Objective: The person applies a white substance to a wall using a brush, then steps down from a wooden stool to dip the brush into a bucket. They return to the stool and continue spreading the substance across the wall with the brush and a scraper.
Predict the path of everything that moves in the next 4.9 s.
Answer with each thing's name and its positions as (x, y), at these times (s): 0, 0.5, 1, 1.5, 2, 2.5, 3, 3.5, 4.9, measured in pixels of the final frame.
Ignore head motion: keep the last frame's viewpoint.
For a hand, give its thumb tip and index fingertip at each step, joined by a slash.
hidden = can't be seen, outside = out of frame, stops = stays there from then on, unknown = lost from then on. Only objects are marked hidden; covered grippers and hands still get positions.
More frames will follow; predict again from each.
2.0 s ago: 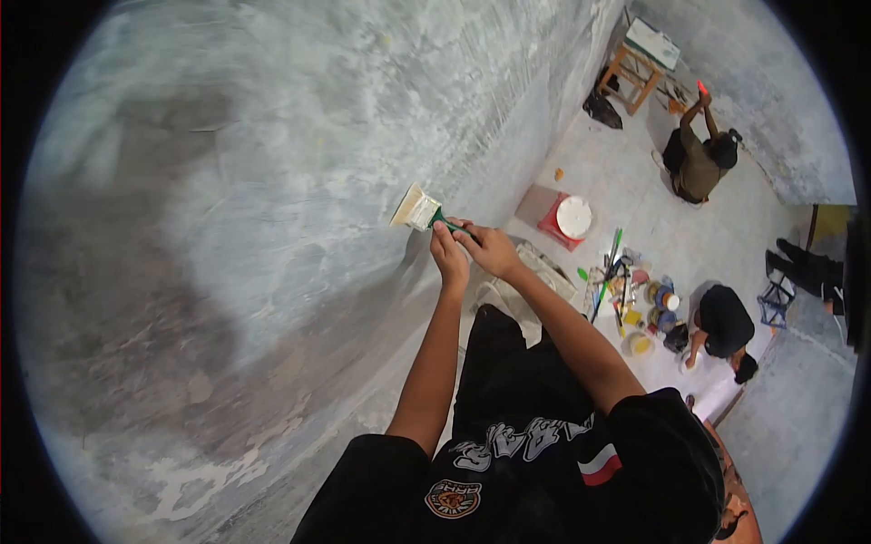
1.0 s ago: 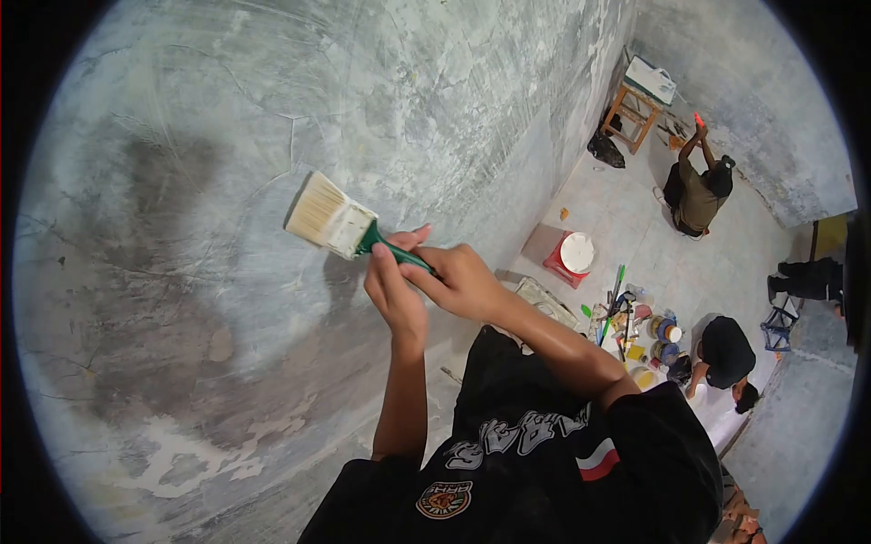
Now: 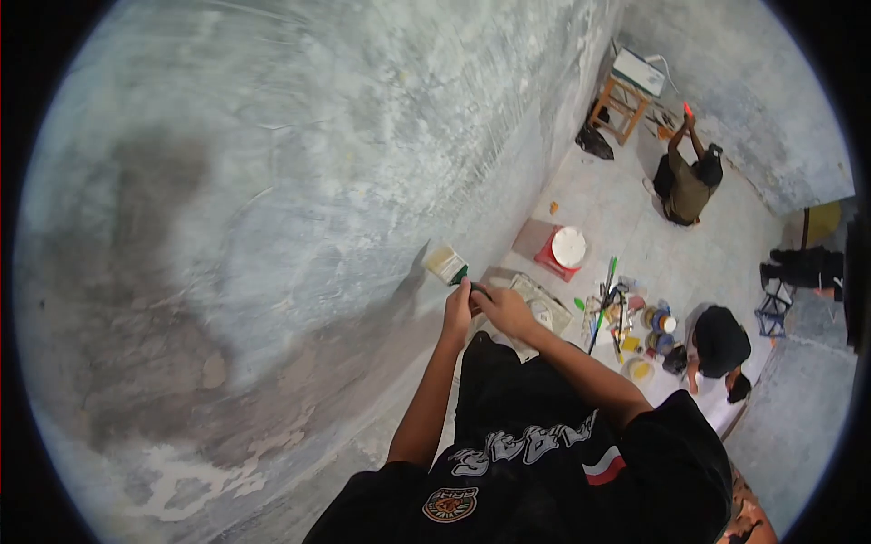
green-handled paintbrush: (455, 271) (351, 233) (453, 239) (539, 268) (570, 260) (570, 262) (560, 263) (565, 263) (551, 264)
left hand: (462, 279)/(483, 289) (369, 245)/(404, 253) (463, 243)/(478, 251) (541, 280)/(541, 284) (538, 283)/(534, 277) (538, 281)/(534, 278) (538, 282)/(533, 279) (538, 282)/(533, 280) (529, 296)/(530, 294)
right hand: (477, 296)/(480, 300) (393, 262)/(411, 275) (475, 251)/(478, 264) (545, 282)/(542, 289) (571, 265)/(575, 268) (573, 266)/(578, 269) (563, 271)/(563, 272) (569, 267)/(573, 268) (560, 290)/(552, 293)

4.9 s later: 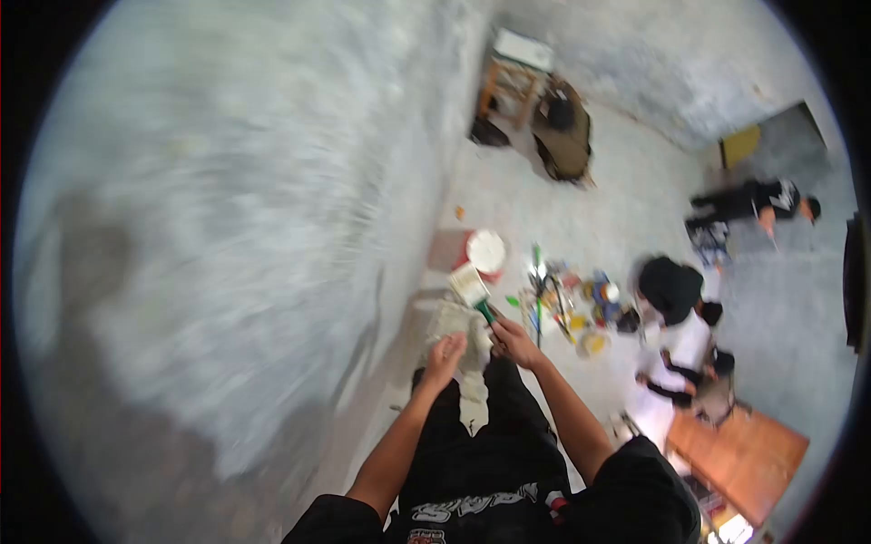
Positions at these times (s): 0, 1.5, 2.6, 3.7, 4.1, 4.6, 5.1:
green-handled paintbrush: (478, 298) (340, 309) (297, 349) (203, 367) (327, 306) (391, 308) (198, 400)
left hand: (463, 342)/(463, 336) (352, 316)/(381, 315) (317, 356)/(343, 352) (233, 384)/(255, 354) (343, 313)/(360, 303) (401, 318)/(417, 317) (244, 448)/(251, 399)
right hand: (496, 325)/(488, 330) (368, 322)/(379, 326) (338, 365)/(339, 365) (255, 382)/(258, 380) (354, 314)/(357, 324) (413, 322)/(420, 330) (271, 428)/(289, 416)

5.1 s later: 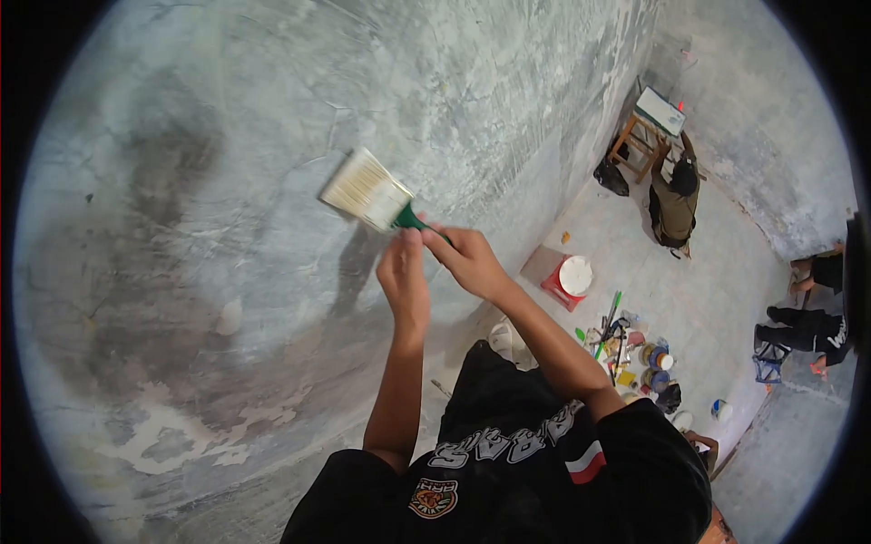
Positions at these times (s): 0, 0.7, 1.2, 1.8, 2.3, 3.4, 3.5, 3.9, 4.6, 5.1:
green-handled paintbrush: (391, 204) (474, 259) (395, 285) (411, 286) (440, 320) (279, 382) (269, 386) (265, 390) (345, 369) (382, 370)
left hand: (409, 234)/(421, 220) (485, 268)/(491, 274) (409, 314)/(415, 310) (414, 297)/(426, 306) (450, 329)/(459, 340) (281, 404)/(302, 395) (265, 412)/(286, 400) (264, 409)/(284, 405) (344, 382)/(364, 380) (385, 370)/(403, 373)
right hand: (427, 234)/(428, 247) (488, 272)/(496, 286) (424, 316)/(437, 333) (428, 301)/(441, 314) (458, 343)/(467, 351) (315, 402)/(305, 384) (305, 407)/(299, 391) (299, 413)/(294, 398) (370, 393)/(365, 377) (393, 391)/(403, 397)

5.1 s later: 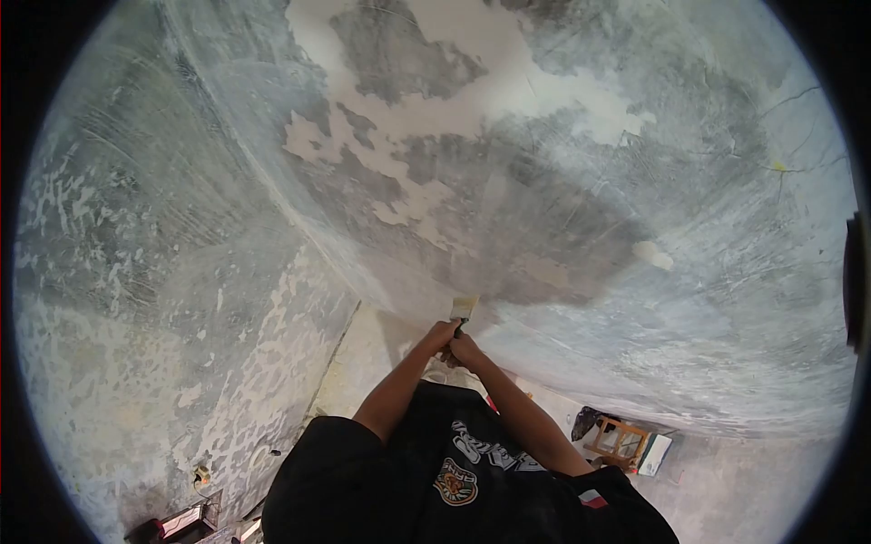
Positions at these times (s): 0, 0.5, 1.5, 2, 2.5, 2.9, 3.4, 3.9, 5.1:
green-handled paintbrush: (461, 314) (479, 246) (451, 303) (454, 350) (532, 374) (612, 370) (598, 359) (566, 376) (499, 445)
left hand: (460, 316)/(459, 334) (467, 261)/(478, 292) (450, 307)/(448, 324) (461, 345)/(455, 358) (526, 381)/(515, 389) (612, 389)/(609, 389) (597, 379)/(587, 377) (461, 372)/(453, 368) (473, 387)/(469, 383)
right hand: (447, 335)/(441, 345) (446, 305)/(451, 304) (429, 330)/(431, 330) (505, 388)/(498, 392) (514, 463)/(506, 462) (598, 395)/(580, 392) (593, 381)/(574, 380) (563, 392)/(544, 398) (494, 450)/(482, 449)

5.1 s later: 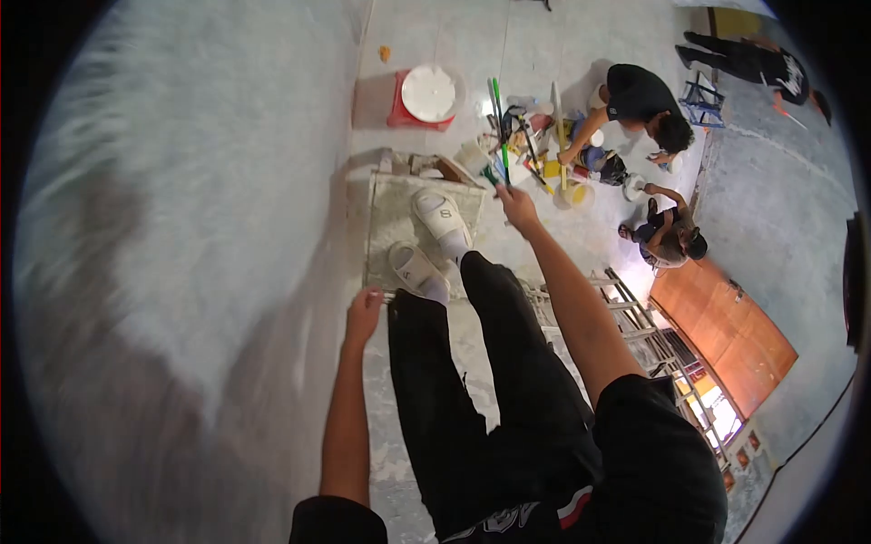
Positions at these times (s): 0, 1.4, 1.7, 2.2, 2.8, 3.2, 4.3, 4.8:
green-handled paintbrush: (483, 167) (439, 110) (443, 111) (443, 123) (445, 125) (450, 120) (437, 130) (465, 134)
left hand: (381, 294)/(377, 291) (384, 190)/(368, 180) stops
right hand: (497, 185)/(497, 200) (444, 116)/(450, 121) (451, 119)/(449, 129) (449, 131)/(450, 141) (453, 132)/(453, 137) (457, 127)/(459, 135) (449, 143)/(448, 137) (468, 154)/(467, 160)

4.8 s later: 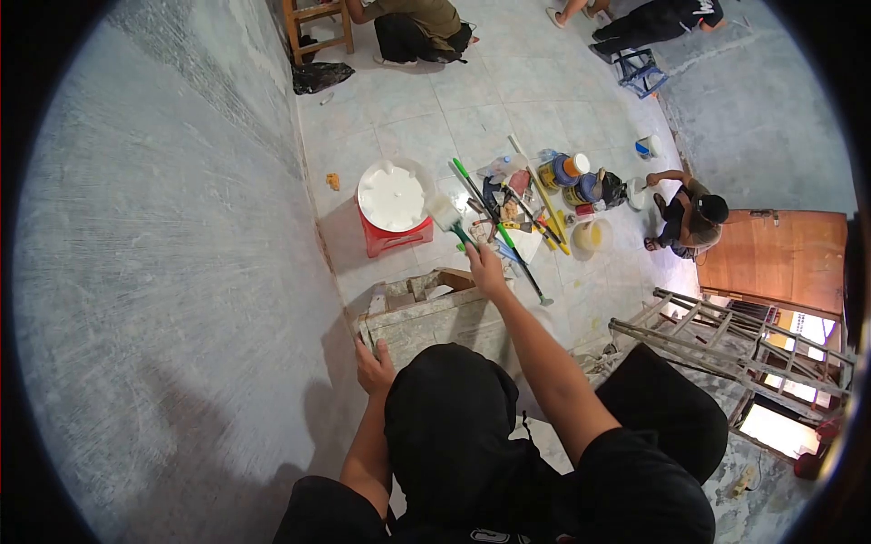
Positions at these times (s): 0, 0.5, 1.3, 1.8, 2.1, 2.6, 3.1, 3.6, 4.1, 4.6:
green-handled paintbrush: (452, 222) (514, 260) (505, 266) (496, 271) (490, 270) (489, 270) (486, 275) (476, 292) (484, 336) outside
paint-stained wooden stool: (442, 333) (442, 333) (442, 333) (442, 333) (442, 333) (442, 333) (443, 374) (454, 393) (461, 408) (556, 540)
left hand: (381, 342)/(359, 338) (380, 340)/(358, 335) (381, 342)/(360, 337) (381, 338)/(361, 333) (383, 342)/(359, 339) (379, 338)/(355, 336) (378, 337)/(351, 333) (383, 340)/(354, 334) (480, 508)/(475, 499) outside
right hand: (468, 245)/(471, 254) (513, 294)/(517, 293) (510, 298)/(510, 299) (505, 301)/(506, 300) (504, 302)/(505, 299) (503, 302)/(504, 300) (503, 305)/(503, 302) (497, 321)/(500, 314) (499, 355)/(503, 342) outside

